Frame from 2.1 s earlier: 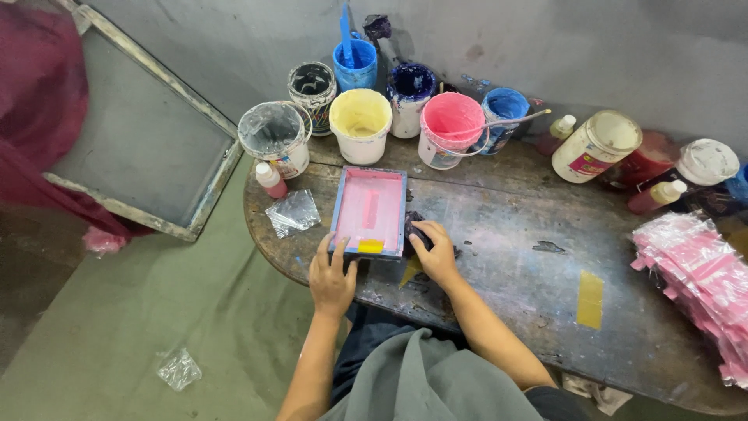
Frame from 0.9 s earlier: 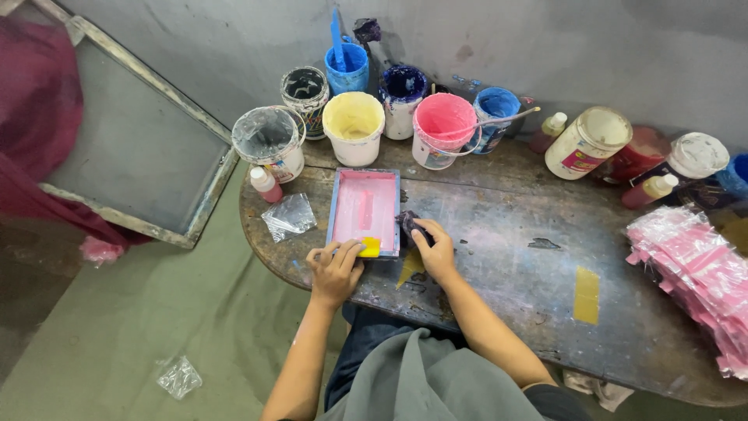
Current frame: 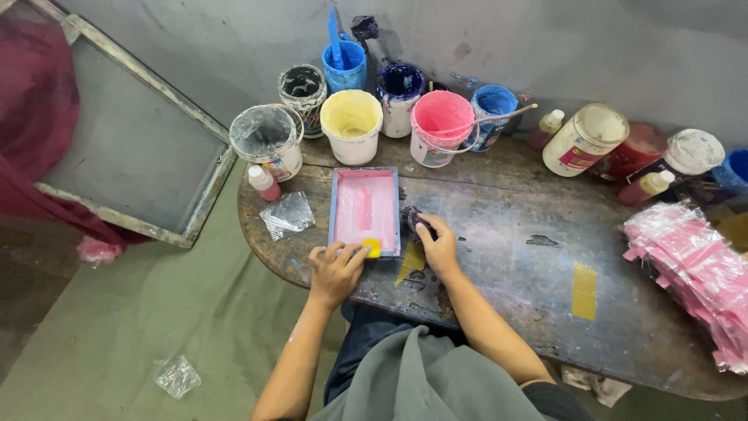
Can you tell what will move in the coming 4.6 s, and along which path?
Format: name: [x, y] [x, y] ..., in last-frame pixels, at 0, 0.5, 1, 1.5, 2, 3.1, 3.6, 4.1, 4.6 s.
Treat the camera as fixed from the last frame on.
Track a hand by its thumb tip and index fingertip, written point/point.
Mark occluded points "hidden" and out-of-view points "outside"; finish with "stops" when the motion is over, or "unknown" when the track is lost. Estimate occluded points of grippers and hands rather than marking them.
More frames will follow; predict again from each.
small blue screen-printing frame with pink mesh: [365, 212] [355, 211] [325, 213] [410, 222] [439, 218] [439, 217] [444, 217] stops
small yellow squeegee: [372, 247] [336, 241] [276, 240] [355, 222] [391, 214] stops
dark cleaning rag: [416, 222] [385, 237] [394, 204] [526, 215] [453, 187] [453, 190] [438, 211] [534, 218] [532, 230]
white and pink paper label: hidden hidden [356, 213] [436, 239] hidden hidden [480, 237] [467, 232] [469, 228]
left hand: [359, 258]/[367, 251] [335, 253]/[322, 242] [294, 245]/[279, 240] [370, 226]/[361, 220] [403, 220]/[392, 212] [405, 222]/[392, 212] [404, 223]/[391, 212] [398, 223]/[386, 213] [403, 226]/[389, 214]
right hand: [419, 223]/[417, 215] [382, 255]/[374, 248] [395, 228]/[390, 224] [521, 217]/[522, 210] [432, 204]/[431, 192] [464, 203]/[462, 192] [433, 231]/[431, 220] [513, 231]/[519, 224] [478, 231]/[482, 228]

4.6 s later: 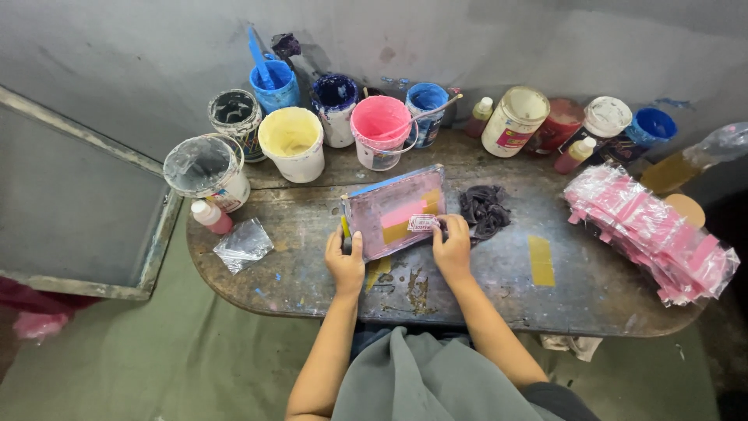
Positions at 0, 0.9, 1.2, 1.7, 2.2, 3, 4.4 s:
dark cleaning rag: [484, 212] [484, 212] [484, 212] [463, 212] [398, 217] [413, 214] [437, 217]
white and pink paper label: [423, 222] [264, 284] [269, 295] stops
left hand: [360, 233]/[344, 223] [350, 231]/[333, 223] [349, 230]/[329, 230] [359, 218]/[345, 211] [358, 221]/[345, 213] stops
right hand: [432, 223]/[435, 220] [296, 279]/[281, 277] [349, 249]/[343, 240] [464, 213]/[464, 202] [402, 223]/[396, 211] [404, 226]/[398, 213] [436, 221]/[432, 205]

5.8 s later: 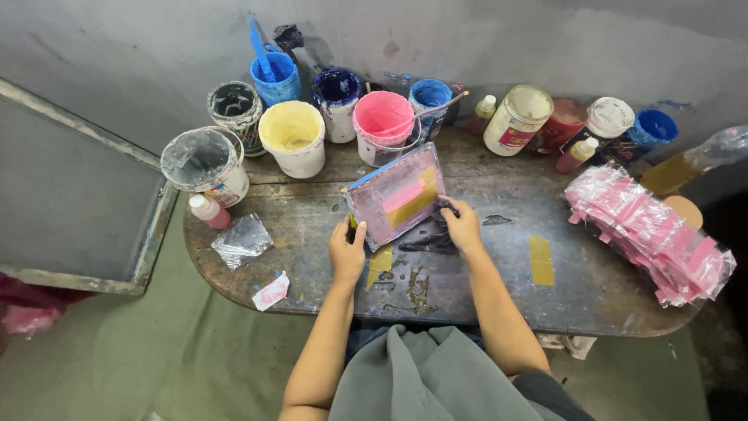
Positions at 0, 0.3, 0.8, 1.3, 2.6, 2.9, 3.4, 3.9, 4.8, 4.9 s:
dark cleaning rag: [442, 222] [426, 236] [418, 218] [394, 201] [371, 206] [373, 201] [371, 204] [383, 196] [429, 183] [437, 185]
right hand: [438, 212]/[436, 198] [434, 220]/[431, 204] [425, 210]/[424, 190] [400, 202]/[391, 184] [374, 224]/[357, 220] [379, 218]/[360, 216] [384, 220]/[365, 216] [384, 219]/[364, 202] [433, 196]/[425, 174] [429, 207]/[421, 187]

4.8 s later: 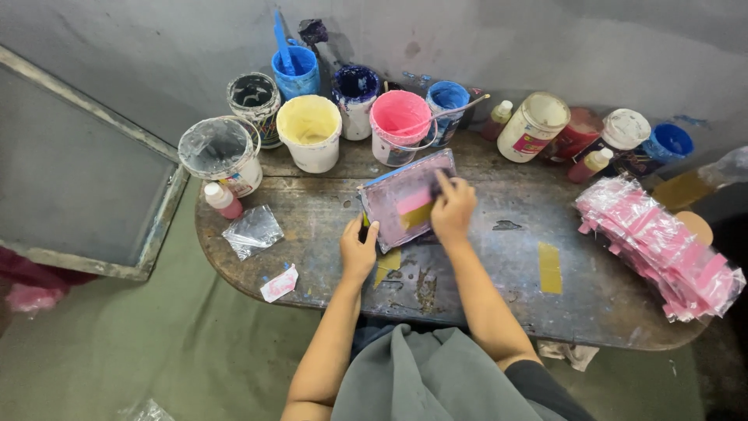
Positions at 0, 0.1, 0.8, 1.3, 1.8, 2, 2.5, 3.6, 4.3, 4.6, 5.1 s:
small blue screen-printing frame with pink mesh: [408, 200] [409, 201] [408, 198] [407, 200] [339, 202] [332, 217] [331, 231] [330, 221] stops
small yellow squeegee: [365, 219] [367, 220] [363, 219] [360, 221] [296, 234] [308, 243] [331, 266] hidden [324, 255] stops
dark cleaning rag: [442, 185] [449, 187] [426, 229] [495, 228] [548, 170] [554, 181] stops
clear plastic sheet: [252, 232] [252, 232] [252, 232] [252, 232] [252, 232] [252, 232] [252, 232] [253, 235] [230, 246] [237, 242] [343, 176]
left hand: [376, 223]/[365, 213] [375, 223]/[364, 213] [374, 221]/[362, 213] [370, 224]/[356, 215] [314, 242]/[294, 232] [314, 264]/[306, 254] [320, 277]/[320, 266] [254, 258]/[248, 256] [237, 258]/[201, 246] [239, 252]/[223, 242] [243, 244]/[233, 230]
right hand: [445, 199]/[439, 176] [441, 209]/[434, 189] [419, 257]/[403, 241] [509, 217]/[514, 206] [508, 191]/[510, 182] [422, 216]/[415, 208] [374, 235]/[369, 222] [285, 255]/[271, 252] [253, 242]/[252, 246] [260, 226]/[247, 227] [373, 172]/[371, 172]

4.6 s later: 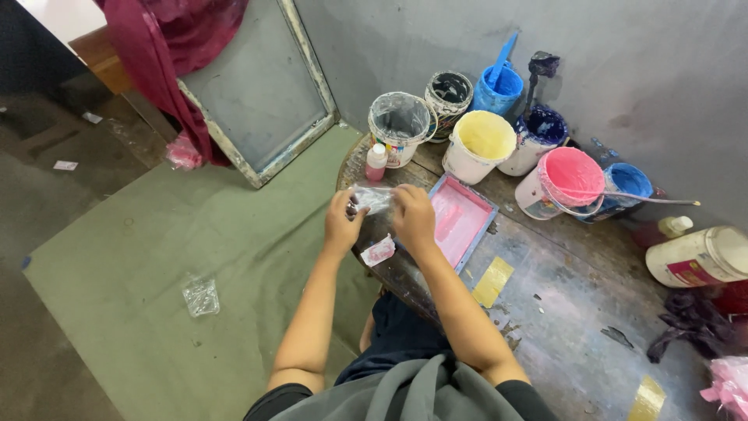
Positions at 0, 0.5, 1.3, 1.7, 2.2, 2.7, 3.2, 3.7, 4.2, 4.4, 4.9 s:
clear plastic sheet: [374, 200] [502, 197] [614, 278] [641, 300] [645, 287] [657, 299] [629, 285] [652, 291] [667, 291] [667, 288] [638, 275]
left hand: [368, 209]/[362, 193] [372, 204]/[372, 189] [437, 214]/[439, 210] [603, 324]/[601, 268] [574, 281]/[586, 276] [578, 292]/[586, 286] [555, 247]/[554, 231] [565, 275]/[572, 258] [554, 255]/[562, 244] [553, 235]/[557, 232] [552, 227]/[538, 189]
right hand: [402, 199]/[393, 193] [532, 209]/[531, 208] [611, 278]/[614, 275] [614, 288]/[622, 280] [634, 285]/[644, 265] [622, 286]/[660, 272] [612, 301]/[634, 284] [636, 298]/[642, 290] [637, 291]/[641, 284] [614, 288]/[617, 285] [625, 288]/[622, 285]

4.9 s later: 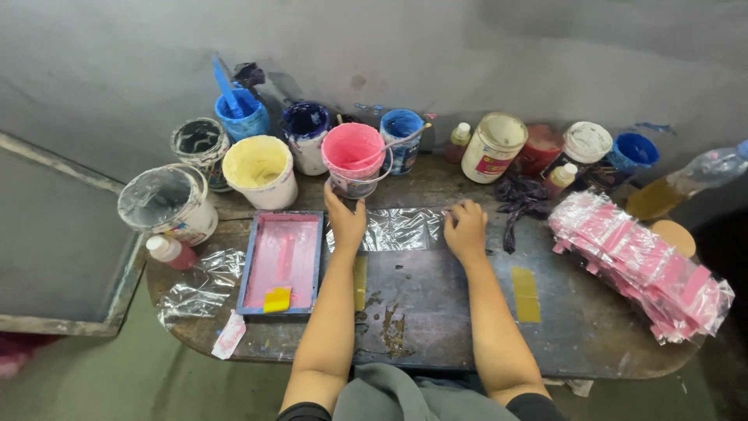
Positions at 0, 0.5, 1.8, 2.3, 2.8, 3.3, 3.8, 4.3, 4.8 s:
small blue screen-printing frame with pink mesh: [283, 263] [283, 263] [367, 273] [425, 234] [440, 229] [442, 229] [446, 231] [452, 230] [445, 229]
small yellow squeegee: [277, 301] [277, 301] [368, 313] [425, 267] [440, 259] [445, 261] [450, 263] [456, 262] [446, 260]
clear plastic sheet: [395, 229] [360, 247] [411, 286] [411, 286] [411, 286] [426, 240] stops
left hand: [365, 204]/[329, 180] [343, 217]/[322, 195] [340, 290]/[325, 272] [394, 246]/[386, 233] [414, 237]/[402, 223] [388, 225]/[388, 217] stops
right hand: [450, 214]/[448, 213] [427, 223]/[420, 218] [412, 298]/[415, 275] [465, 229]/[460, 226] [467, 228]/[472, 214] [473, 227]/[474, 212] [477, 228]/[477, 212] [483, 227]/[484, 211] [474, 228]/[477, 213]

